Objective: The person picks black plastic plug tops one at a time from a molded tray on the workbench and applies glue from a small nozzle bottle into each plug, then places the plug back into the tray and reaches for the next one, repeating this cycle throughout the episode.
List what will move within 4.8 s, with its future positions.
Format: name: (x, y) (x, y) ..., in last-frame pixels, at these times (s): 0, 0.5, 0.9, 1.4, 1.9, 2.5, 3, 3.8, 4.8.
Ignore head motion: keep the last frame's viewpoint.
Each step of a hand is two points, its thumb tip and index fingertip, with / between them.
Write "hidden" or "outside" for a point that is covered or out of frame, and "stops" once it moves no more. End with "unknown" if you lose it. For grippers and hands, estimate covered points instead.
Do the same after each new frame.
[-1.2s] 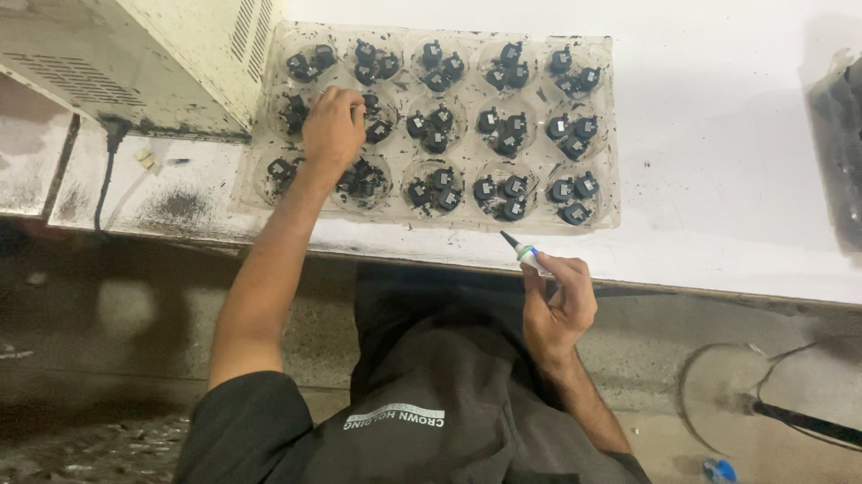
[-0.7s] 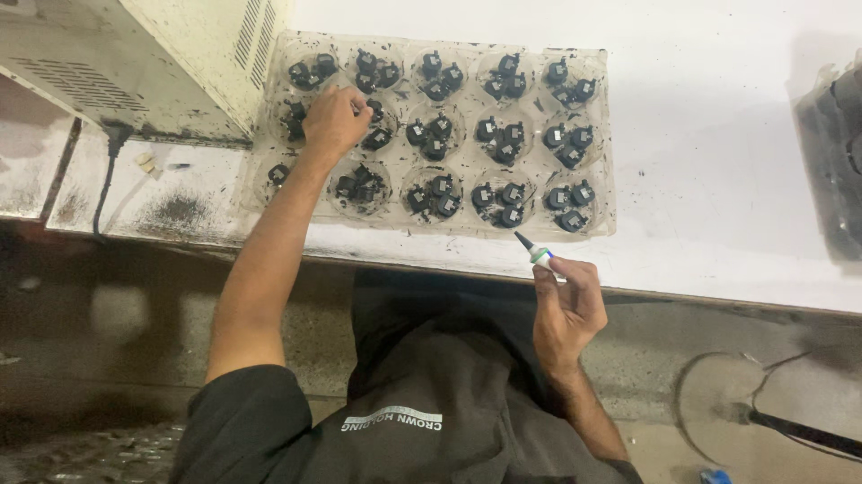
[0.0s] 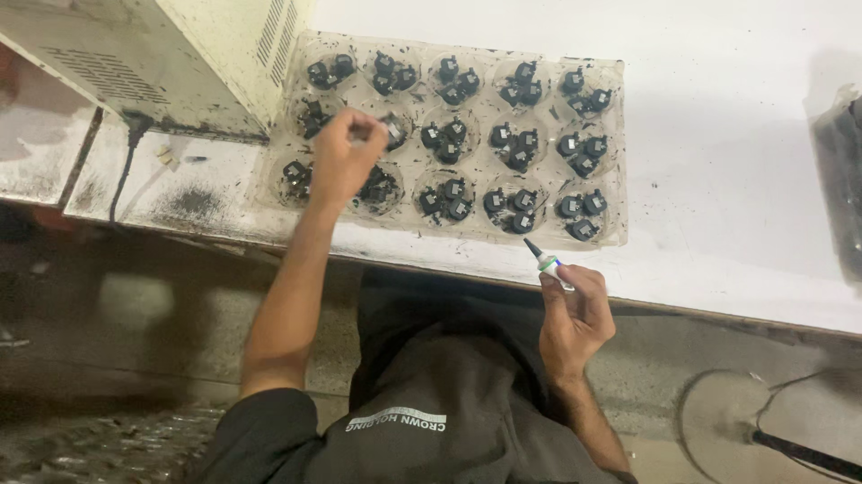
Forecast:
small glue bottle with black nozzle: (550, 266) (556, 283) (552, 276) (515, 280) (509, 280) (506, 283) (518, 280) (514, 279) (510, 276)
black plastic plug top: (358, 132) (431, 195) (499, 254) (483, 237) (482, 240) (479, 241) (485, 256) stops
left hand: (383, 130)/(377, 129) (535, 317)/(550, 303) (485, 261)/(496, 241) (468, 254)/(477, 221) (468, 256)/(476, 225) (465, 256)/(473, 227) (469, 258)/(476, 247) (471, 264)/(477, 259) (470, 264)/(474, 257)
right hand: (548, 279)/(558, 269) (551, 293)/(564, 288) (545, 289)/(557, 287) (512, 289)/(523, 288) (505, 289)/(517, 286) (506, 294)/(515, 291) (513, 290)/(526, 289) (510, 289)/(523, 287) (508, 285)/(518, 283)

